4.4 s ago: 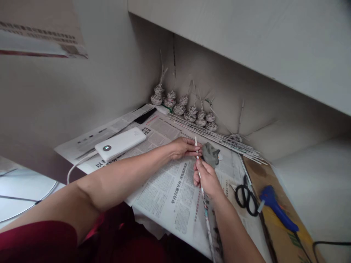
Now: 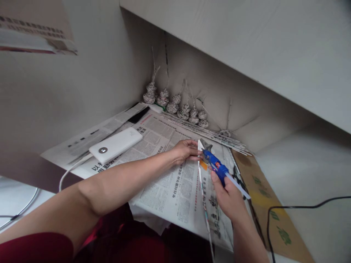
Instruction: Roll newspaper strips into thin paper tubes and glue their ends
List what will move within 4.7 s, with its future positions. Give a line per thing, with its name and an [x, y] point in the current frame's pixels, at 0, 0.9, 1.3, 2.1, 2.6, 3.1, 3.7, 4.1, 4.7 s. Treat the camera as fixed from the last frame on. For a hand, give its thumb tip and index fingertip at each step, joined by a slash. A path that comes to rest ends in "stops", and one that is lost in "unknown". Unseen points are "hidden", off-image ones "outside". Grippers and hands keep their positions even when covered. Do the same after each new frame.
thin rolled newspaper tube: [204, 202] [205, 203] [205, 203] [205, 202] [205, 202] [205, 203] [205, 201] [205, 198] [208, 191]
blue hot glue gun: [217, 166] [217, 167] [217, 167] [219, 168] [216, 166] [220, 168] [261, 187] stops
left hand: [205, 153]/[201, 146] [204, 153]/[200, 146] [204, 152]/[201, 146] [204, 152]/[200, 146] [204, 153]/[201, 145] [204, 152]/[201, 146] [200, 149]/[198, 144] [198, 148]/[199, 144] [198, 146]/[199, 143]
right hand: [213, 175]/[211, 168] [213, 175]/[212, 171] [214, 175]/[212, 171] [215, 175]/[214, 172] [213, 174]/[213, 171] [215, 174]/[215, 172] [261, 189]/[267, 189] [228, 171]/[229, 170] [199, 158]/[195, 163]

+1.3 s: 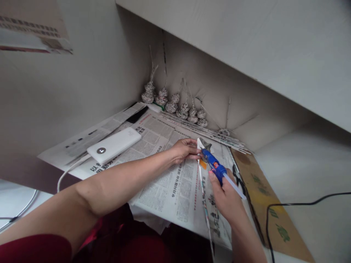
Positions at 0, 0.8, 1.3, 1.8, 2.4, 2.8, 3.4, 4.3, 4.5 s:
thin rolled newspaper tube: [204, 202] [204, 201] [204, 202] [204, 202] [205, 200] [205, 197] [207, 190] stops
blue hot glue gun: [216, 166] [218, 167] [215, 166] [219, 167] [260, 185] stops
left hand: [203, 152]/[200, 145] [203, 152]/[200, 145] [203, 152]/[200, 145] [203, 151]/[200, 145] [199, 148]/[197, 143] stops
right hand: [213, 174]/[211, 170] [214, 174]/[214, 171] [212, 173]/[212, 170] [215, 173]/[214, 171] [260, 187]/[266, 187] [227, 170]/[228, 169] [198, 157]/[194, 162] stops

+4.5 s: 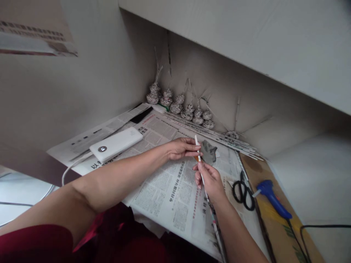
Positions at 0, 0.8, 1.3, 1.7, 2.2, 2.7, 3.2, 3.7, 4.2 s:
thin rolled newspaper tube: [208, 197] [207, 196] [211, 195] [207, 194] [206, 197] [210, 180] [208, 147] [214, 135] hidden
left hand: [201, 149]/[200, 146] [198, 144]/[201, 142] [196, 135]/[203, 141] [197, 141]/[198, 140] [206, 157]/[203, 160] [186, 128]/[188, 131] [194, 147]/[193, 151] [198, 153]/[193, 152] [198, 147]/[189, 153]
right hand: [200, 163]/[195, 169] [199, 164]/[194, 169] [205, 163]/[203, 168] [200, 164]/[195, 168] [202, 162]/[196, 165] [209, 176]/[209, 183] [221, 147]/[220, 148] [217, 132]/[215, 133] [219, 144]/[218, 144]

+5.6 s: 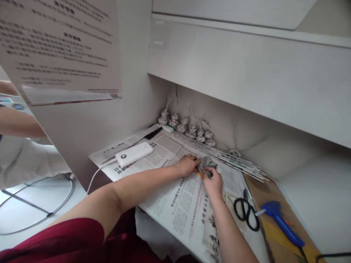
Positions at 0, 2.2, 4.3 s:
left hand: [198, 169]/[201, 161] [155, 124]/[148, 128] [219, 217]/[227, 223]
right hand: [205, 171]/[205, 168] [204, 167]/[206, 160] [202, 168]/[191, 172]

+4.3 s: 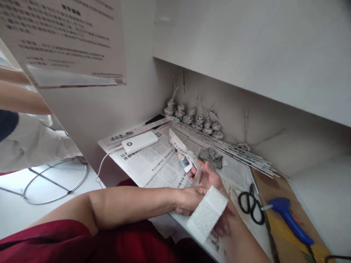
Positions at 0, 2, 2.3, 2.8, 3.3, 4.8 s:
newspaper strip with red stamp: [207, 213] [193, 178] [198, 179] [195, 190] [191, 194] [189, 192]
newspaper strip with color photo: [182, 154] [180, 153] [180, 153] [179, 154] [169, 122] [170, 122]
left hand: [223, 207]/[231, 214] [157, 239]/[169, 245] [186, 180]/[193, 186] [181, 159]/[183, 155] [168, 137]/[172, 130] [166, 126]/[165, 128]
right hand: [207, 159]/[196, 162] [203, 160]/[199, 163] [201, 162]/[198, 166] [203, 163]/[200, 168] [198, 164]/[195, 169] [197, 164]/[193, 167]

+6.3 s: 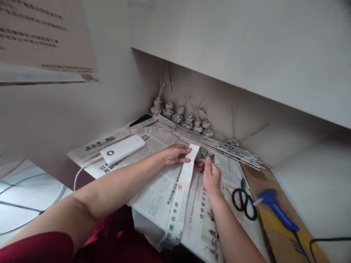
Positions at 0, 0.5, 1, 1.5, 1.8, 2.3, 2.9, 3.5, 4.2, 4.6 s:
crumpled gray cloth: [207, 155] [208, 158] [217, 171] [205, 166] [207, 165] [206, 162] [207, 163] [206, 159] [203, 155] [203, 155]
newspaper strip with red stamp: [180, 193] [181, 200] [180, 204] [182, 201] [179, 201] [181, 202] [181, 203] [180, 201] [185, 207] [189, 215]
left hand: [194, 150]/[193, 150] [199, 162]/[200, 163] [200, 172]/[203, 174] [201, 171]/[203, 172] [200, 162]/[201, 166] [200, 178]/[203, 178] [201, 174]/[203, 176] [202, 167]/[203, 172] [201, 161]/[203, 172] [202, 161]/[206, 176]
right hand: [205, 160]/[197, 159] [211, 163]/[208, 159] [230, 158]/[222, 167] [202, 171]/[200, 158] [209, 163]/[206, 162] [203, 163]/[206, 163] [208, 160]/[209, 163] [209, 165]/[210, 162] [203, 162]/[198, 155] [208, 164]/[209, 166]

